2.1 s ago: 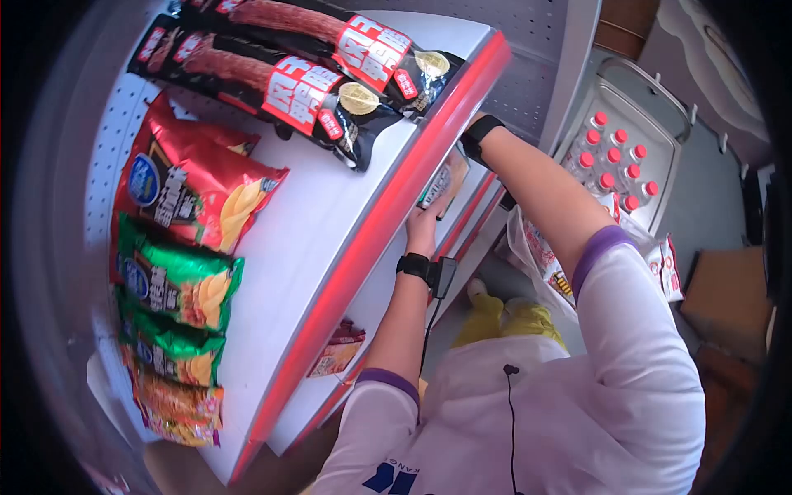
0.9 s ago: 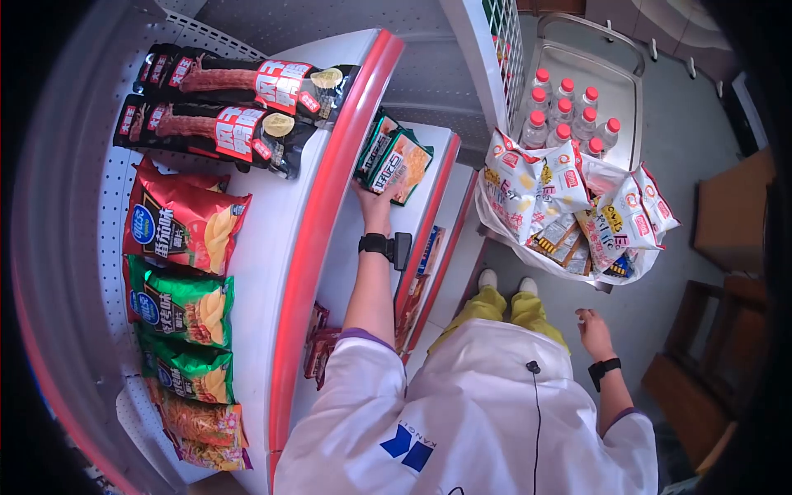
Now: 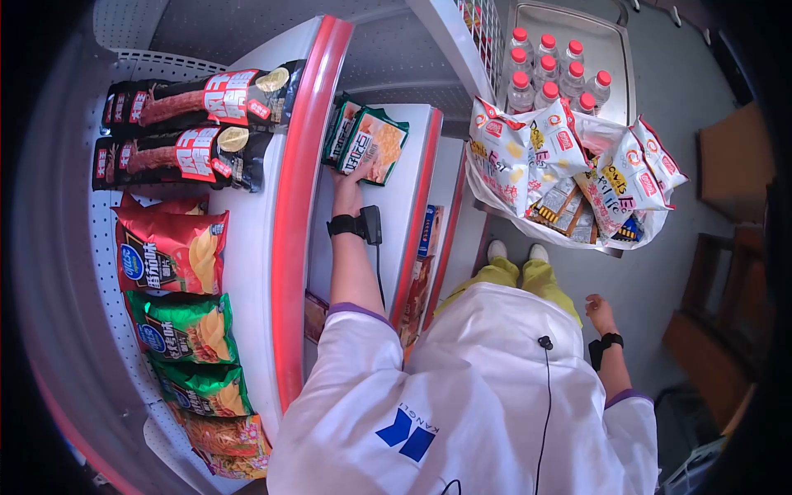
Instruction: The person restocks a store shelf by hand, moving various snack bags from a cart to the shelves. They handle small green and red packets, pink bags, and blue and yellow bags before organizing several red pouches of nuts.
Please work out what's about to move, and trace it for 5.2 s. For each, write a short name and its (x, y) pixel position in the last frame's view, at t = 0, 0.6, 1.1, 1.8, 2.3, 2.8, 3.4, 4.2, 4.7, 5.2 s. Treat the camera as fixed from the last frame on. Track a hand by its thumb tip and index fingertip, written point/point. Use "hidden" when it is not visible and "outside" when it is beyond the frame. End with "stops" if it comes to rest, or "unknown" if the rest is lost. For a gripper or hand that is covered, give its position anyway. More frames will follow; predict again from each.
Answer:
left hand: (370, 165)/(343, 145) (364, 159)/(341, 146) (374, 161)/(352, 145) (373, 160)/(348, 145) (375, 161)/(342, 149) (375, 168)/(348, 153) (392, 162)/(344, 158) (393, 162)/(342, 159) (395, 162)/(343, 159) (377, 162)/(337, 157)

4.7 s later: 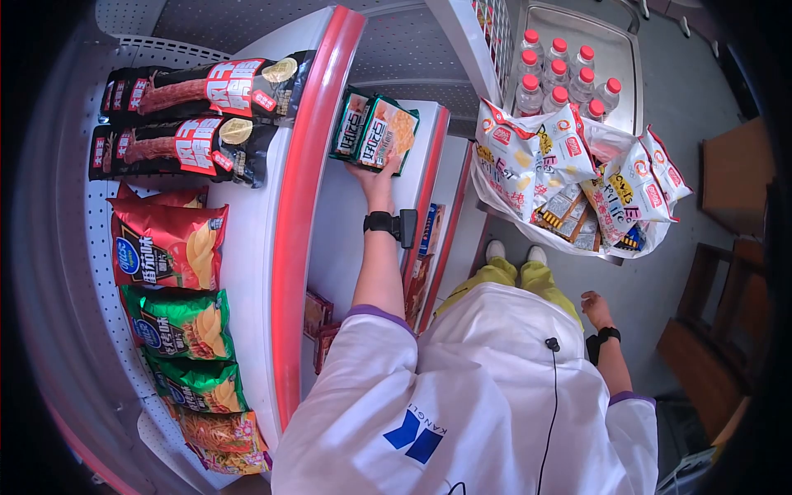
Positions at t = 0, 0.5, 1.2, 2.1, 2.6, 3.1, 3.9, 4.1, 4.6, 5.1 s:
green cracker packets: (379, 132) (369, 134) (339, 143) (352, 142) (344, 143) (349, 149) stops
red cracker packets: (325, 348) (325, 348) (325, 348) (325, 348) (325, 348) (325, 348) (335, 371) (337, 370) (345, 355) (337, 261)
left hand: (400, 159)/(347, 153) (382, 158)/(340, 152) (351, 161)/(333, 158) (365, 164)/(355, 171) (357, 164)/(346, 173) (373, 223)/(354, 220) (334, 382)/(310, 379) (349, 378)/(329, 365) (352, 364)/(334, 352) (336, 274)/(316, 264)
right hand: (585, 304)/(582, 298) (582, 302)/(581, 297) (578, 305)/(577, 300) (586, 297)/(584, 291) (594, 300)/(592, 295) (587, 290)/(585, 287) (509, 286)/(505, 280) (484, 301)/(481, 294) (562, 301)/(562, 296) (592, 285)/(589, 282)

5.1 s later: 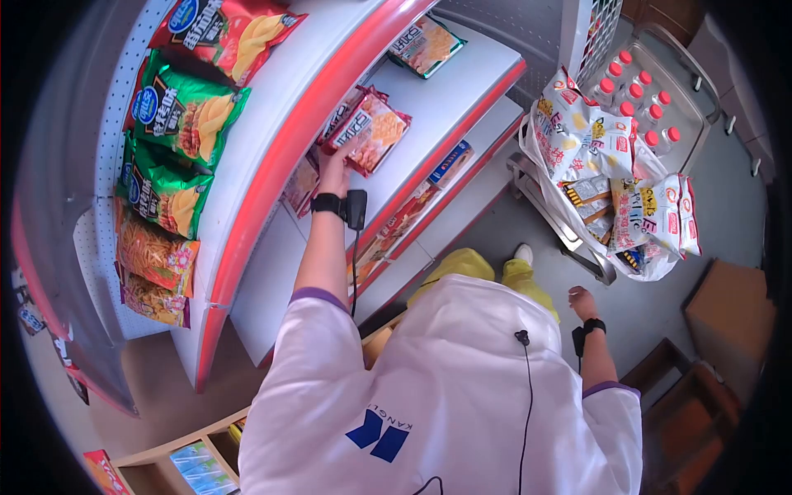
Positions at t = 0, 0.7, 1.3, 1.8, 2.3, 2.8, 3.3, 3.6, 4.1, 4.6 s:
red cracker packets: (366, 129) (368, 99) (377, 101) (381, 102) (384, 99) (374, 98) (364, 101) stops
red cracker packet: (301, 186) (301, 186) (301, 186) (301, 186) (301, 186) (301, 186) (301, 186) (301, 186) (313, 197) (310, 180)
left hand: (355, 143)/(340, 129) (348, 105)/(343, 99) (361, 117)/(351, 122) (363, 118)/(360, 125) (367, 119)/(362, 121) (356, 118)/(343, 121) (322, 156)/(311, 158) (281, 218)/(274, 224) (288, 192)/(296, 191) (301, 192)/(302, 197)
right hand: (570, 297)/(568, 294) (539, 302)/(538, 298) (564, 297)/(562, 295) (558, 296)/(555, 292) (563, 296)/(561, 292) (563, 290)/(561, 287) (558, 290)/(556, 287) (560, 288)/(557, 286) (548, 277)/(546, 274) (533, 318)/(532, 315)

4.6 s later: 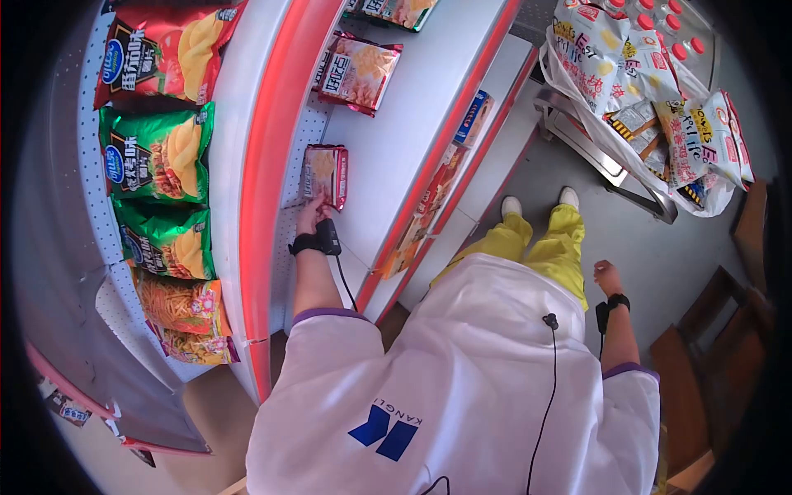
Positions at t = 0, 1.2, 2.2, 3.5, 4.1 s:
red cracker packet: (324, 176) (389, 79) (383, 84) stops
white snack bag: (699, 140) (699, 140) (699, 140) (714, 126) (677, 218)
left hand: (319, 190)/(322, 195) (378, 103)/(368, 106) (493, 281)/(486, 266) (537, 283)/(529, 275) (655, 305)/(611, 240)
right hand: (594, 269)/(593, 266) (632, 242)/(630, 238) (619, 232)/(618, 227) unknown

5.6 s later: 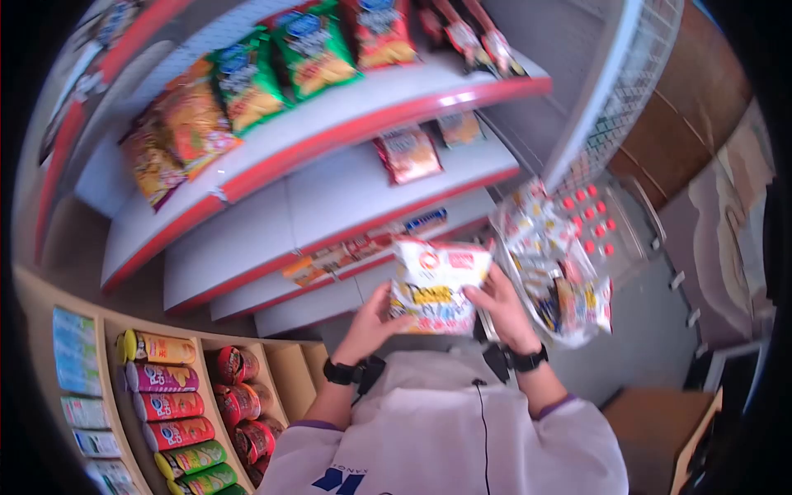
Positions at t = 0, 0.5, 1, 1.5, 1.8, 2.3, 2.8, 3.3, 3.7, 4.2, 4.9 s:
white snack bag: (438, 287) (436, 295) (431, 306) (468, 297) (463, 301) (365, 226) (343, 166) (351, 165) stops
left hand: (411, 319)/(401, 282) (410, 332)/(397, 292) (411, 330)/(396, 301) (462, 326)/(428, 288) (458, 325)/(422, 290) (360, 245)/(333, 231) (333, 170)/(317, 161) (334, 158)/(327, 154) (340, 159)/(329, 156) (326, 179)/(312, 176) (418, 281)/(417, 274)
right hand: (465, 292)/(467, 259) (449, 302)/(453, 270) (448, 310)/(449, 279) (485, 303)/(485, 273) (486, 309)/(484, 272) (499, 296)/(492, 285) (472, 303)/(472, 293) (469, 300)/(469, 293) (475, 311)/(475, 304) (496, 311)/(495, 305) (568, 244)/(569, 256)

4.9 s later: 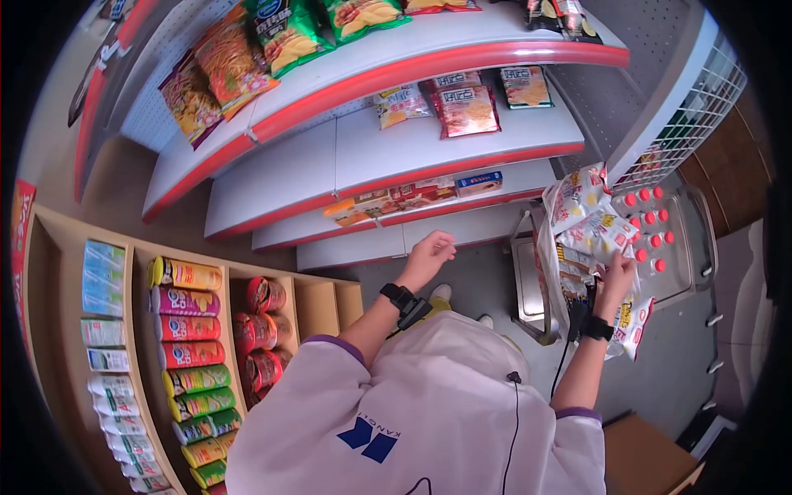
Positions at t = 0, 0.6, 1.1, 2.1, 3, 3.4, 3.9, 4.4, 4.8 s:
white snack bag: (601, 234) (572, 285) (447, 218) (403, 126) stops
white snack bag: (578, 197) (578, 197) (578, 197) (578, 197) (584, 202) (614, 217) (450, 244) (331, 155) (349, 141)
left hand: (449, 246)/(451, 238) (520, 303)/(537, 232) (431, 245)/(435, 209) (394, 134)/(384, 128) (430, 240)/(427, 228) (471, 259)/(467, 234) (426, 254)/(435, 213) (308, 146)/(309, 141) (327, 124)/(328, 122)
right hand: (619, 248)/(617, 261) (629, 294)/(631, 299) (526, 209)/(524, 206) (557, 276)/(553, 275) (588, 201)/(601, 206) (625, 240)/(632, 233) (473, 245)/(475, 225) (444, 206)/(447, 198) (507, 276)/(505, 273)

